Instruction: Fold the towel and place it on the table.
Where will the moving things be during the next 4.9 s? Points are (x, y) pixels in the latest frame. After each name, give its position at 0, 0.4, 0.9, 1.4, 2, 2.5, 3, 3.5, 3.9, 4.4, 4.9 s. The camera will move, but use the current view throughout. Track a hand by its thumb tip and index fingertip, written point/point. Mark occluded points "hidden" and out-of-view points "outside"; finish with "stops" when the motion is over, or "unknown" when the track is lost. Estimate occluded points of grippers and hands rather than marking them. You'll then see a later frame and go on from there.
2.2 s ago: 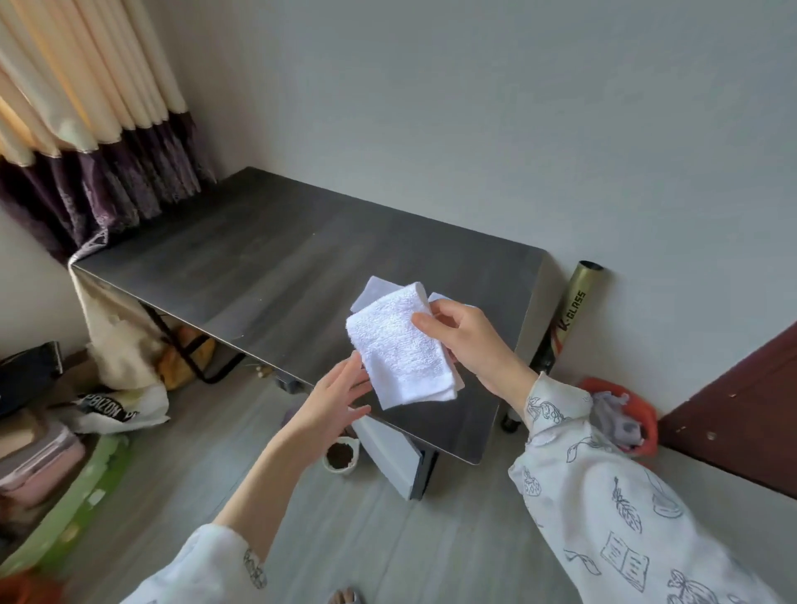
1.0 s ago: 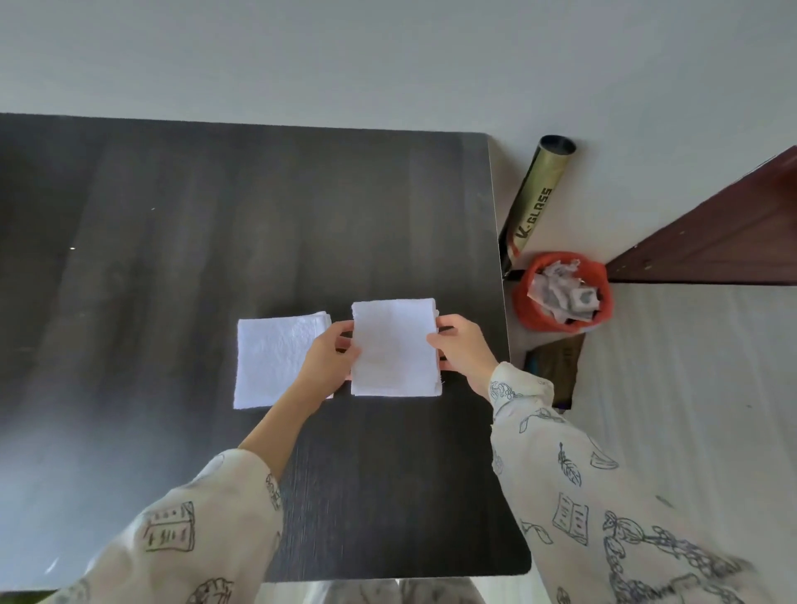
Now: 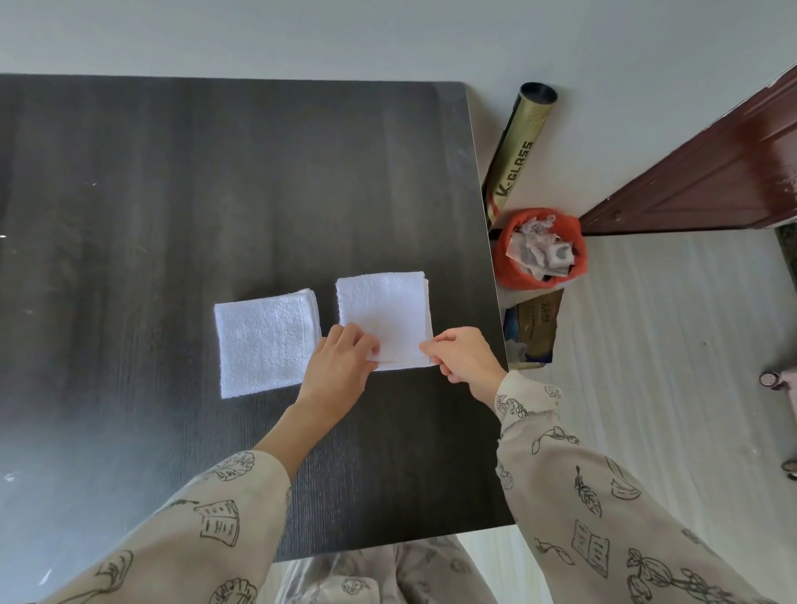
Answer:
left hand: (371, 363)/(371, 351) (362, 371)/(367, 364) (364, 359)/(378, 332) (395, 332)/(419, 290) (549, 383)/(593, 348) outside outside outside outside outside outside
right hand: (425, 346)/(427, 354) (429, 355)/(432, 361) (422, 341)/(430, 349) (421, 345)/(428, 353) (611, 399)/(600, 394) outside outside outside outside outside outside

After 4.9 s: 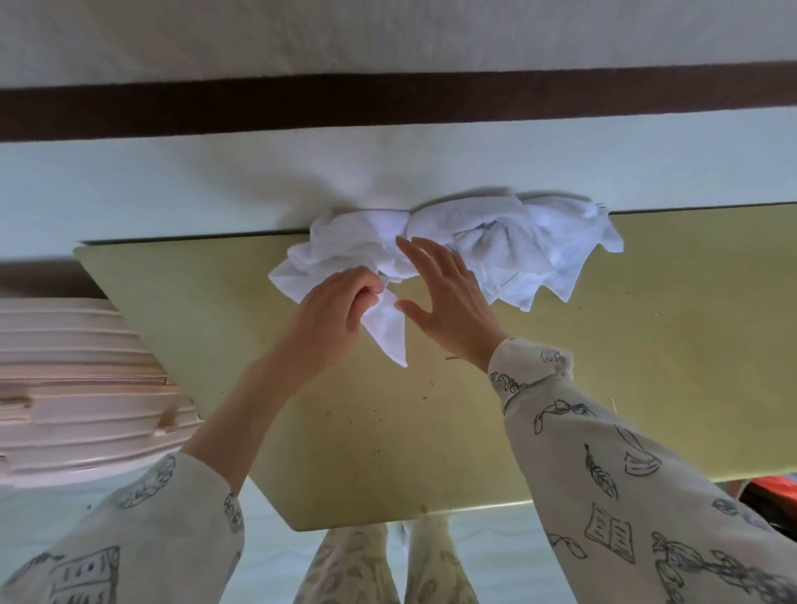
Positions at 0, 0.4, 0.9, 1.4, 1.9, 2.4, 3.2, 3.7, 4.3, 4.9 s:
white towel: (367, 293) (421, 290) (517, 298) (539, 256) (500, 367) (474, 392) (464, 376) stops
left hand: (368, 290)/(372, 293) (430, 238)/(437, 242) (455, 235)/(459, 222) (432, 208)/(415, 199) (403, 376)/(399, 373) (383, 364)/(392, 370) (377, 338)/(373, 339) (377, 334)/(375, 335) (441, 340)/(439, 340) (444, 327)/(440, 327)
right hand: (398, 297)/(399, 236) (484, 249)/(475, 245) (633, 193)/(616, 187) (699, 170)/(685, 167) (616, 363)/(608, 366) (555, 353)/(549, 355) (536, 324)/(532, 324) (522, 328)/(522, 321) (485, 330)/(482, 325) (488, 318)/(487, 316)

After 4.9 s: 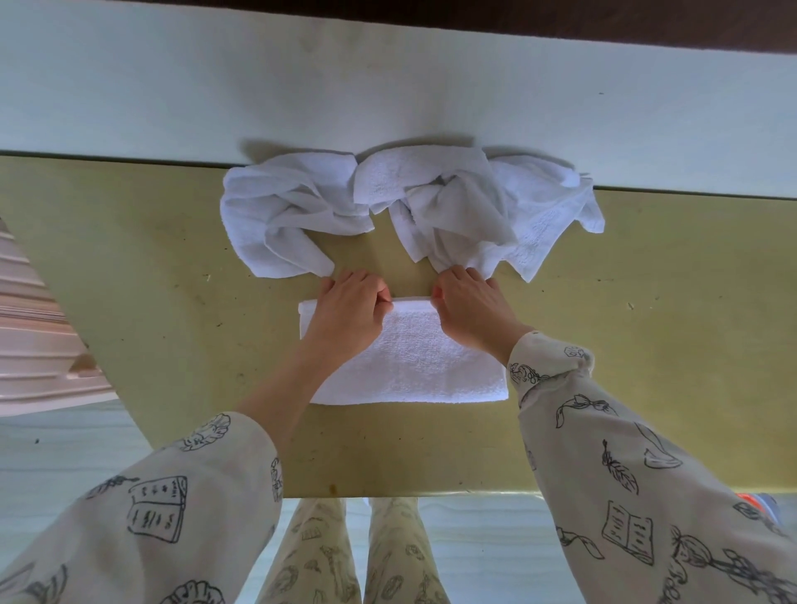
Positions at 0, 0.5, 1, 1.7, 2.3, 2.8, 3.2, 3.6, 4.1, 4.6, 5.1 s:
white towel: (406, 351) (405, 350) (400, 349) (400, 349) (397, 349) (440, 352) (456, 346) (465, 348) (459, 348) (452, 347) (452, 347)
left hand: (386, 295)/(383, 294) (382, 290)/(381, 290) (384, 348)/(395, 318) (337, 321)/(314, 295) (317, 315)/(310, 325) (405, 287)/(396, 287) (487, 315)/(480, 306) (432, 330)/(448, 314) (436, 360)/(433, 322) (434, 372)/(429, 322) (427, 407)/(433, 356)
right hand: (436, 291)/(438, 288) (433, 284)/(438, 282) (422, 336)/(425, 307) (423, 336)/(441, 293) (422, 336)/(440, 293) (497, 336)/(479, 327) (498, 332)/(478, 328) (490, 325)/(491, 332) (501, 331)/(504, 330) (470, 353)/(483, 313) (471, 358)/(483, 316)

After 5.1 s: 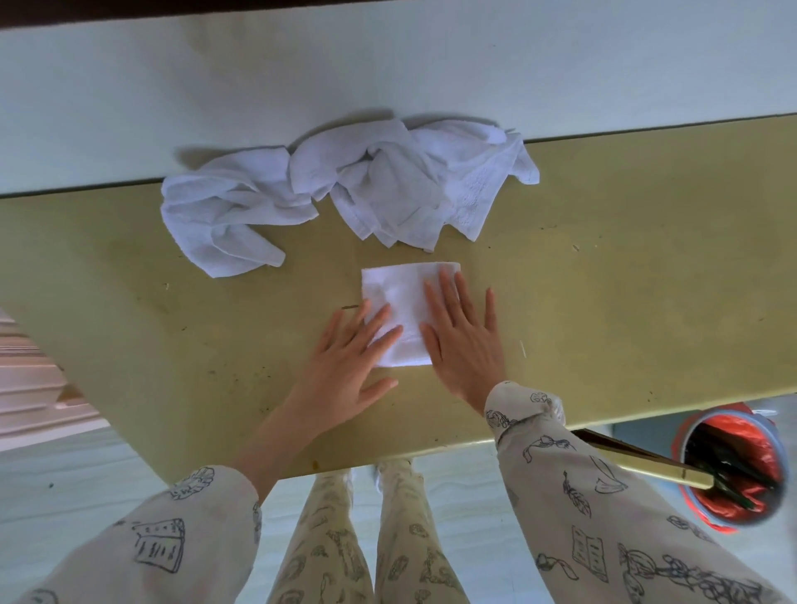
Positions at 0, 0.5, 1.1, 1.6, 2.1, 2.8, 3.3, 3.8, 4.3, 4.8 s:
white towel: (410, 314) (401, 335) (386, 395) (255, 536) hidden hidden hidden hidden hidden hidden
left hand: (393, 373)/(394, 326) (379, 407)/(375, 375) (361, 441)/(361, 440) (150, 531)/(172, 508) unknown
right hand: (428, 321)/(435, 279) (398, 395)/(401, 344) (402, 462)/(391, 408) (258, 484)/(271, 471) unknown

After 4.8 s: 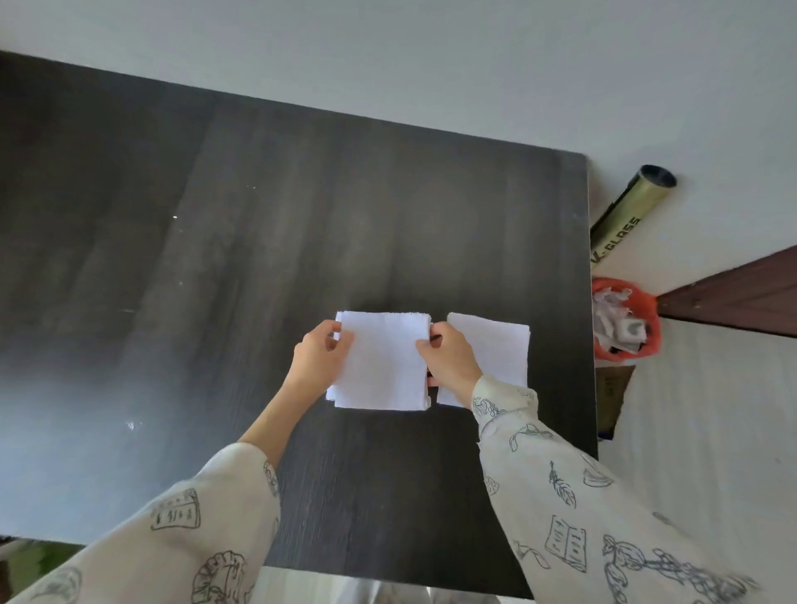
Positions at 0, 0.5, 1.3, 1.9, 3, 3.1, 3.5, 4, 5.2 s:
white towel: (382, 361) (375, 354) (380, 354) (473, 453) hidden hidden hidden hidden hidden
left hand: (348, 332)/(347, 332) (341, 326)/(339, 327) (348, 331)/(350, 338) (771, 469)/(754, 423) unknown
right hand: (419, 340)/(417, 338) (413, 340)/(415, 338) (417, 343)/(413, 337) outside unknown

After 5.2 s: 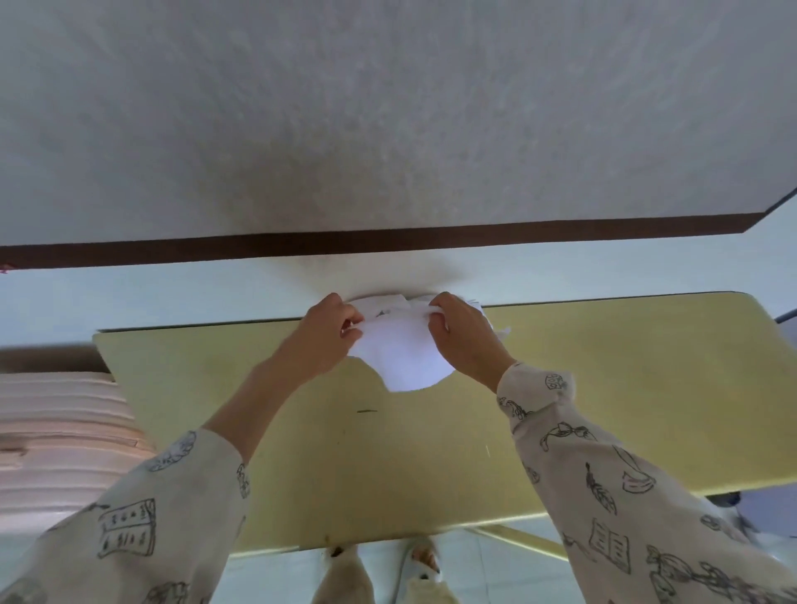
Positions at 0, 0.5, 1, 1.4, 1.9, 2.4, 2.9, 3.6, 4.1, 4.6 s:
white towel: (398, 346) (397, 370) (372, 358) (355, 372) (372, 352) (353, 355) (329, 402) (372, 354) (381, 469) (384, 463)
left hand: (358, 322)/(360, 319) (366, 316)/(356, 327) (323, 307)/(312, 317) (307, 297)/(297, 309) (312, 302)/(299, 315) (286, 297)/(287, 296) (323, 332)/(328, 335) (291, 352)/(290, 352) (312, 464)/(309, 464) (314, 427)/(313, 428)
right hand: (438, 312)/(433, 320) (463, 331)/(459, 324) (436, 307)/(437, 310) (413, 330)/(424, 333) (414, 322)/(430, 316) (476, 294)/(463, 313) (344, 384)/(345, 339) (451, 346)/(448, 348) (442, 443)/(442, 446) (444, 418)/(439, 416)

